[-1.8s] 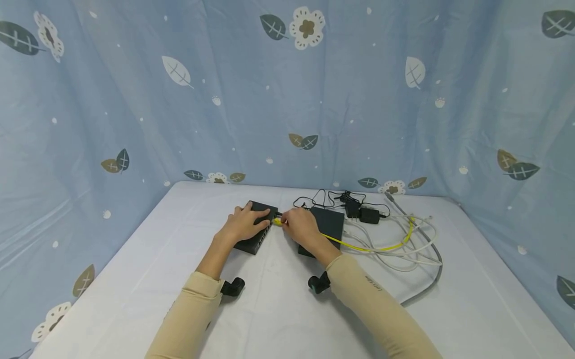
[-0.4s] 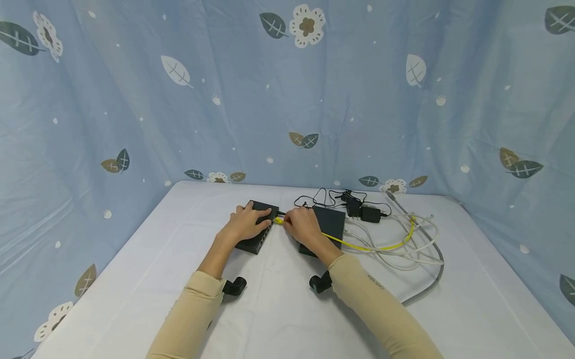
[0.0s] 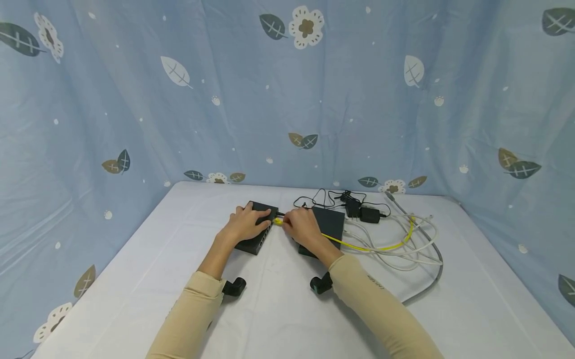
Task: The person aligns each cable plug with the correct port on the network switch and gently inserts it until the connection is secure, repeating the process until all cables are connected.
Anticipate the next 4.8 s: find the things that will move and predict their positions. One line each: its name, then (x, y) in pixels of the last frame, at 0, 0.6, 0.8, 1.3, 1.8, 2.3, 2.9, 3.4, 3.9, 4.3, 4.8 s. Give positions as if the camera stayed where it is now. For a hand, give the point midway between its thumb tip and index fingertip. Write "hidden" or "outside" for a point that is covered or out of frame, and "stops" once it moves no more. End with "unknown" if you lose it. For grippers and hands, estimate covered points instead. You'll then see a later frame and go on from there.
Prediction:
right hand: (281, 224) (280, 223) (280, 223) (280, 224) (280, 225) (280, 226) (291, 225) (307, 230) (317, 245) (328, 257) (349, 275)

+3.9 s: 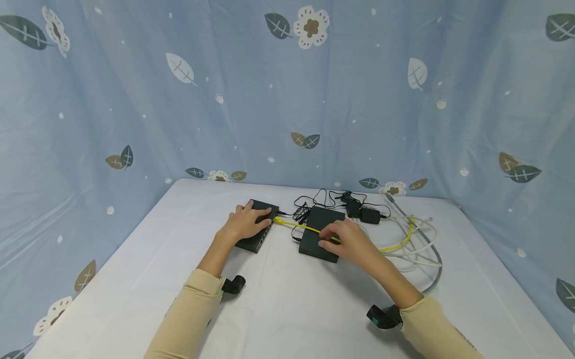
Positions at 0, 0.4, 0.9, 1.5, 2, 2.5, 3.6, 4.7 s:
gray ethernet cable: (440, 263) (440, 263) (440, 263) (440, 263) (440, 263) (438, 263) (421, 257) (406, 263)
right hand: (318, 244) (328, 256) (349, 274) (378, 306) (397, 314) (392, 310) (356, 287) (340, 263)

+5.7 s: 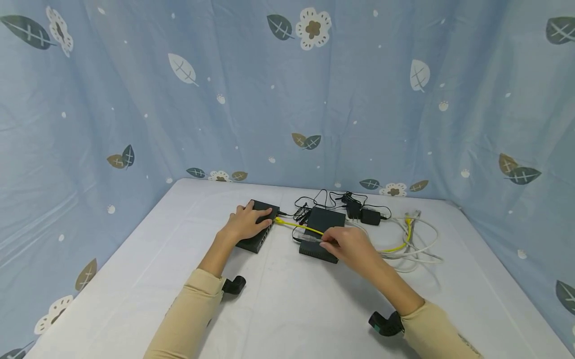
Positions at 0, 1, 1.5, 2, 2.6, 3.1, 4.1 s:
gray ethernet cable: (388, 257) (372, 253) (378, 256) (379, 255) (378, 254) (372, 253) (362, 253)
right hand: (320, 246) (302, 240) (311, 243) (317, 243) (318, 238) (312, 235) (300, 233)

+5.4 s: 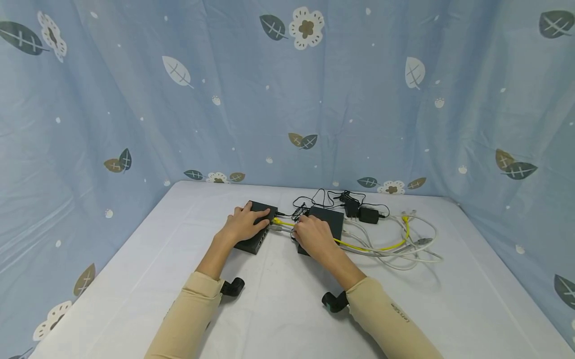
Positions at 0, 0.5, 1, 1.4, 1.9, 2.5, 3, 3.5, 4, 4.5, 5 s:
right hand: (293, 234) (293, 235) (293, 235) (291, 235) (289, 233) (283, 234) stops

